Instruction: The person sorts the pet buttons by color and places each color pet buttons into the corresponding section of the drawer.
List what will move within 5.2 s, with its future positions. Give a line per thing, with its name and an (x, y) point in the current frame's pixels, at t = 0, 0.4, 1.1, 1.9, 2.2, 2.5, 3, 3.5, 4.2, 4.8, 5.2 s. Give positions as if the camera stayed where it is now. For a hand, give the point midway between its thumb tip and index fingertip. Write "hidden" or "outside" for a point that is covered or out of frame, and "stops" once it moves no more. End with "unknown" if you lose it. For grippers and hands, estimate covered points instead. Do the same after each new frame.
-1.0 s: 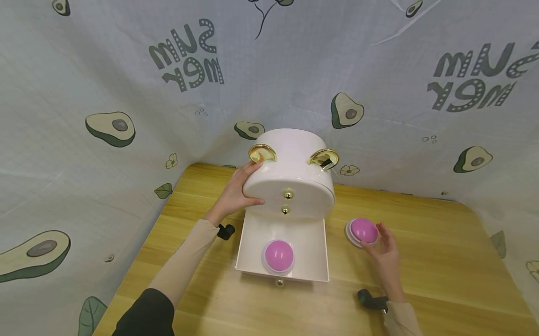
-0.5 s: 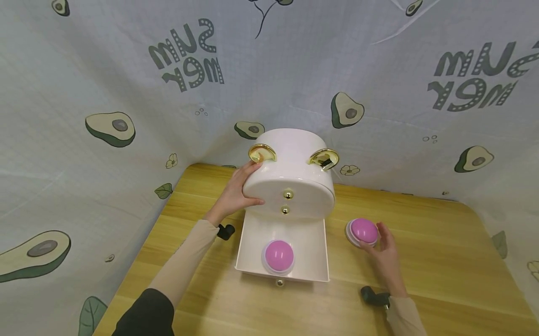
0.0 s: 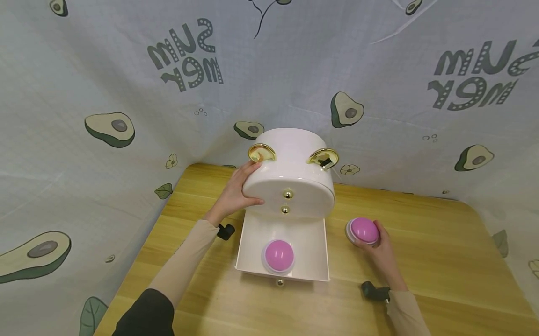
pink pet button: (363, 231) (363, 231) (364, 227) (362, 220) (349, 224) (338, 227) (319, 233) (307, 237) (302, 234) (292, 230) (292, 230)
right hand: (379, 232) (379, 231) (382, 227) (380, 222) (366, 226) (354, 228) (333, 234) (320, 236) (315, 235) (318, 232) (319, 233)

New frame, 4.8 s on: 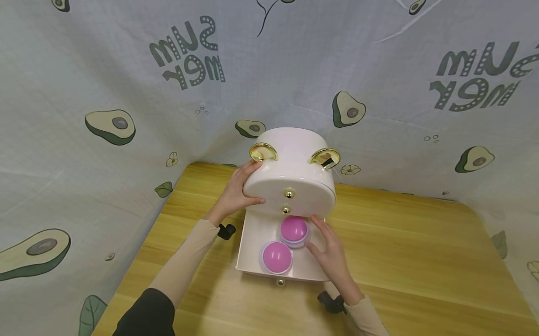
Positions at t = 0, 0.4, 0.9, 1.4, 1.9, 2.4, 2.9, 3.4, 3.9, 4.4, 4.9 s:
white drawer with gold knob: (283, 250) (283, 250) (283, 250) (283, 250) (283, 250) (283, 250) (283, 249) (283, 245) (283, 237) (283, 232) (285, 226)
right hand: (319, 232) (320, 232) (324, 237) (315, 267) (298, 299) (290, 300) (287, 294) (286, 285) (283, 268) (285, 257) (287, 243)

